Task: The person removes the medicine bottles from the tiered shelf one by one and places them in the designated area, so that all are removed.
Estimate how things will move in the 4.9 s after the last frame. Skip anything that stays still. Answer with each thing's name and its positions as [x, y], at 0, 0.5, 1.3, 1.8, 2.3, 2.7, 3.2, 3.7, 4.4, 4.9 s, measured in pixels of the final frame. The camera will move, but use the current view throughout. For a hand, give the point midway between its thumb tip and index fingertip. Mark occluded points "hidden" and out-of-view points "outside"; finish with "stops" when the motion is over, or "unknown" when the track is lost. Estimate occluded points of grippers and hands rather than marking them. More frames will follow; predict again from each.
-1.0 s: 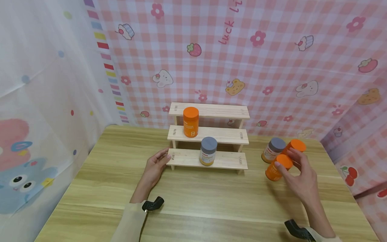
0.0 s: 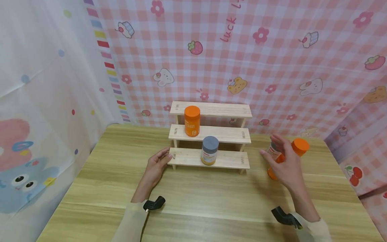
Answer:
orange medicine bottle: [192, 121] [192, 121] [192, 121] [192, 121] [192, 121] [192, 121] [192, 122] [199, 116] [223, 117] [238, 126]
right hand: [262, 141] [250, 139] [242, 135] [229, 126] [209, 122] [195, 114] [189, 114] [196, 108] [221, 109] [238, 118]

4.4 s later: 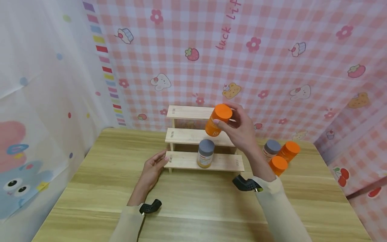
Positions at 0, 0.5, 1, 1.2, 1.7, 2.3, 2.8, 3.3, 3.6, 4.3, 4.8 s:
orange medicine bottle: [218, 120] [233, 129] [255, 139] [265, 142] [292, 149] [306, 158] [302, 165] [295, 172] stops
right hand: [217, 113] [232, 121] [255, 131] [265, 135] [291, 141] [305, 150] [299, 157] [293, 162] [293, 163] [293, 156] [276, 152]

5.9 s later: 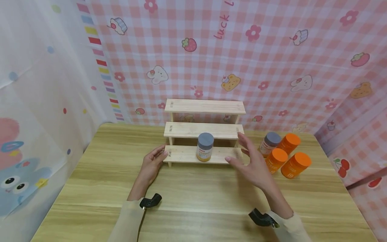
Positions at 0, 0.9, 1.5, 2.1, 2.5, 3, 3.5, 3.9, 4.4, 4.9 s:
gray-capped medicine bottle: [204, 147] [204, 147] [205, 148] [208, 149] [216, 149] [230, 147] [243, 149] [249, 151] [261, 156] [271, 163]
right hand: [230, 144] [203, 142] [201, 140] [205, 142] [213, 142] [228, 140] [240, 141] [246, 143] [257, 149] [267, 155]

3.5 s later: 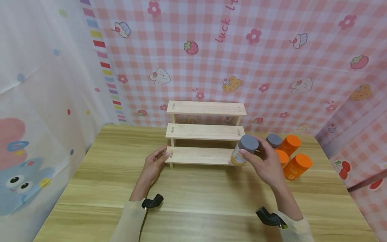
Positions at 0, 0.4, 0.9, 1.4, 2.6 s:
gray-capped medicine bottle: [244, 150] [250, 152] [262, 157] [272, 165] [280, 182]
right hand: [241, 142] [247, 144] [258, 150] [267, 156] [276, 172]

